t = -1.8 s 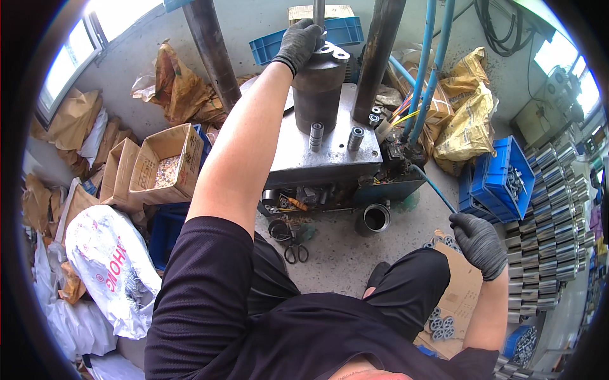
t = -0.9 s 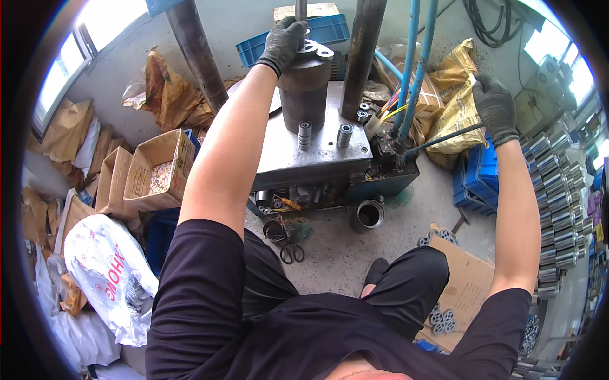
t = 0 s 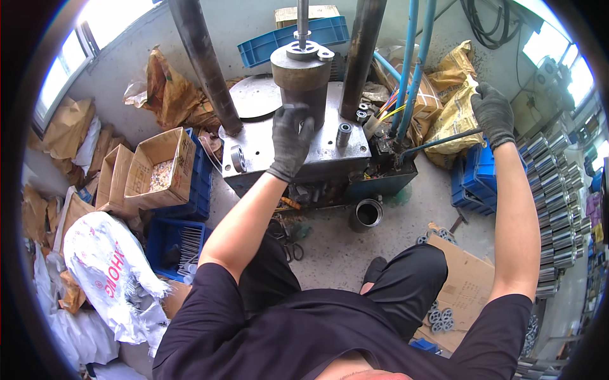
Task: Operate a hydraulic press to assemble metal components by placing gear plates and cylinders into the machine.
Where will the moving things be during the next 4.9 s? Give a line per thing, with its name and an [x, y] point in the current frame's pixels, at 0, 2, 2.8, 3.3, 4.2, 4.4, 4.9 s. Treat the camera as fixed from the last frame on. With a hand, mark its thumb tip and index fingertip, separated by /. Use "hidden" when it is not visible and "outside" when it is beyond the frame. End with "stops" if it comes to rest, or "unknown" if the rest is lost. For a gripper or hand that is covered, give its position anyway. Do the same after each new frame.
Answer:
blue press lever with ball knob: [445, 140] [452, 187] stops
steel shaft with gear plate: [303, 48] [303, 48] [302, 48] [306, 47] [281, 38] [278, 35] [282, 28]
long steel sleeve tube: [303, 17] [303, 17] [301, 2] [304, 7] [225, 27] [228, 30] [232, 8]
left hand: [310, 116]/[305, 106] [340, 169]/[339, 156] [312, 26]/[305, 32] [311, 40]/[303, 32] [266, 26]/[266, 26] [260, 25]/[264, 25] [276, 22]/[279, 24]
right hand: [476, 93]/[478, 87] [336, 185]/[338, 164] [353, 170]/[357, 158] [335, 95]/[336, 86] [305, 55]/[310, 54] [304, 53]/[314, 46] [318, 55]/[318, 53]

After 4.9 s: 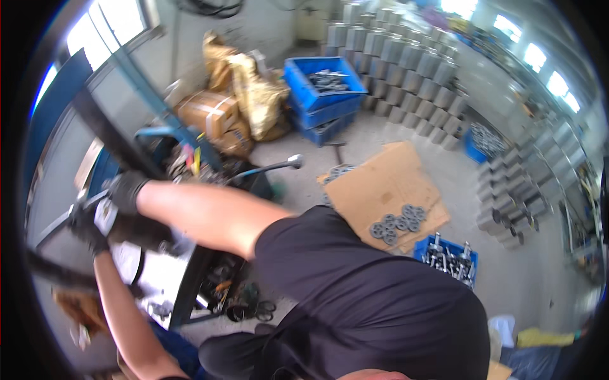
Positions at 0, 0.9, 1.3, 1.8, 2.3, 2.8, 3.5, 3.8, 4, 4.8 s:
blue press lever with ball knob: [266, 168] [234, 161] [222, 140] [226, 138] [244, 165] [248, 177] [249, 180] [266, 185] [262, 183] [247, 178]
steel shaft with gear plate: [84, 203] [90, 189] [90, 186] [93, 178] [96, 170] stops
long steel sleeve tube: [52, 228] [52, 203] [50, 190] [57, 160] [65, 140] [63, 143] [65, 144] stops
left hand: [79, 201]/[82, 198] [81, 187]/[75, 192] [81, 180]/[75, 186] [86, 167]/[81, 172] [93, 160]/[85, 162] stops
right hand: [114, 197]/[113, 193] [225, 119]/[224, 115] [189, 83]/[187, 79] [195, 84]/[197, 80] [239, 128]/[232, 114] [269, 171]/[255, 159] [284, 182]/[271, 174] [311, 205]/[310, 202] [304, 199]/[301, 196] [269, 161]/[263, 158]

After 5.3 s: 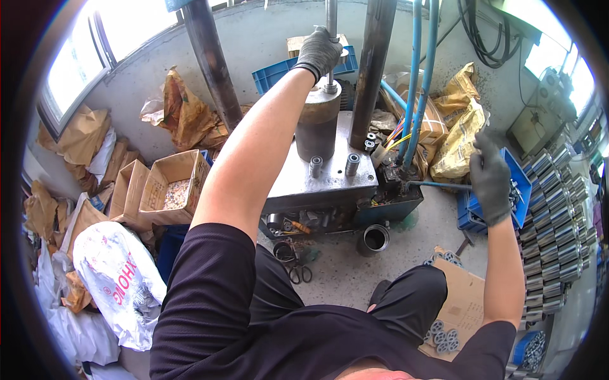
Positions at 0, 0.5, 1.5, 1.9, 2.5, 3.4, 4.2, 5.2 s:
blue press lever with ball knob: [447, 185] [432, 211] [433, 213] [442, 197] [448, 165] [446, 206] stops
steel shaft with gear plate: [332, 57] [331, 56] [332, 57] [332, 57] [334, 86] [310, 197] [340, 238] outside
long steel sleeve tube: [331, 16] [331, 13] [331, 16] [330, 19] [298, 60] [303, 185] [299, 166] [299, 166]
left hand: [340, 45]/[330, 41] [339, 45]/[330, 41] [338, 46]/[331, 43] [339, 45]/[328, 42] [343, 83]/[337, 70] [301, 176]/[316, 183] [338, 238]/[344, 226] [333, 250]/[340, 247]
right hand: [476, 155]/[475, 141] [446, 250]/[443, 244] [445, 253]/[441, 245] [470, 184]/[469, 178] [470, 117]/[471, 116] [431, 230]/[438, 219] [350, 233]/[340, 234] outside

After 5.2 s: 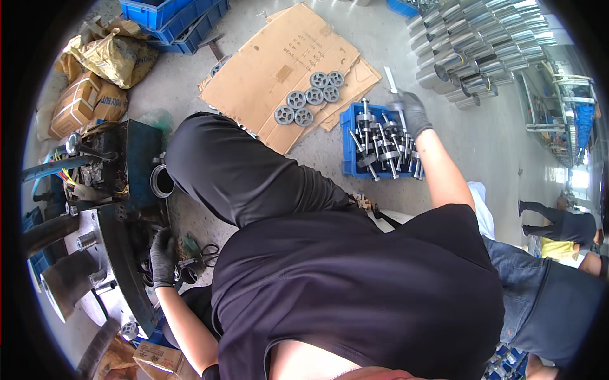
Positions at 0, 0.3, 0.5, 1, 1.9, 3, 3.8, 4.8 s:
steel shaft with gear plate: [397, 100] [439, 146] [442, 165] [433, 167] hidden hidden hidden hidden
left hand: [171, 241]/[170, 231] [176, 236]/[174, 226] [175, 235]/[173, 225] [175, 235]/[173, 225] [180, 242]/[174, 237] [225, 338]/[223, 337] [271, 310]/[274, 312] [262, 300]/[262, 301]
right hand: [400, 96]/[392, 99] [439, 138]/[434, 142] [444, 158]/[439, 160] [439, 161]/[433, 164] [396, 110]/[397, 118] [157, 85]/[152, 81] [148, 133]/[150, 130] [156, 128]/[159, 124]

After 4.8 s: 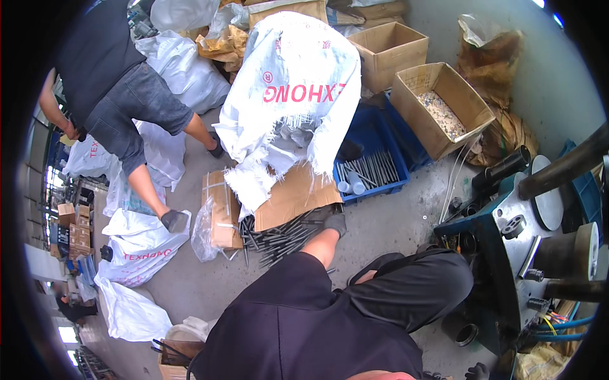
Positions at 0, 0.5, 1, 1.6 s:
dark steel rod: [338, 209] [328, 217] [318, 225] [411, 221]
left hand: [341, 224]/[341, 219] [342, 227]/[339, 225] [347, 230]/[343, 228] [410, 213]/[411, 211]
right hand: [476, 362]/[476, 359] [467, 370]/[475, 359] [468, 353]/[472, 346] [481, 337]/[488, 328]

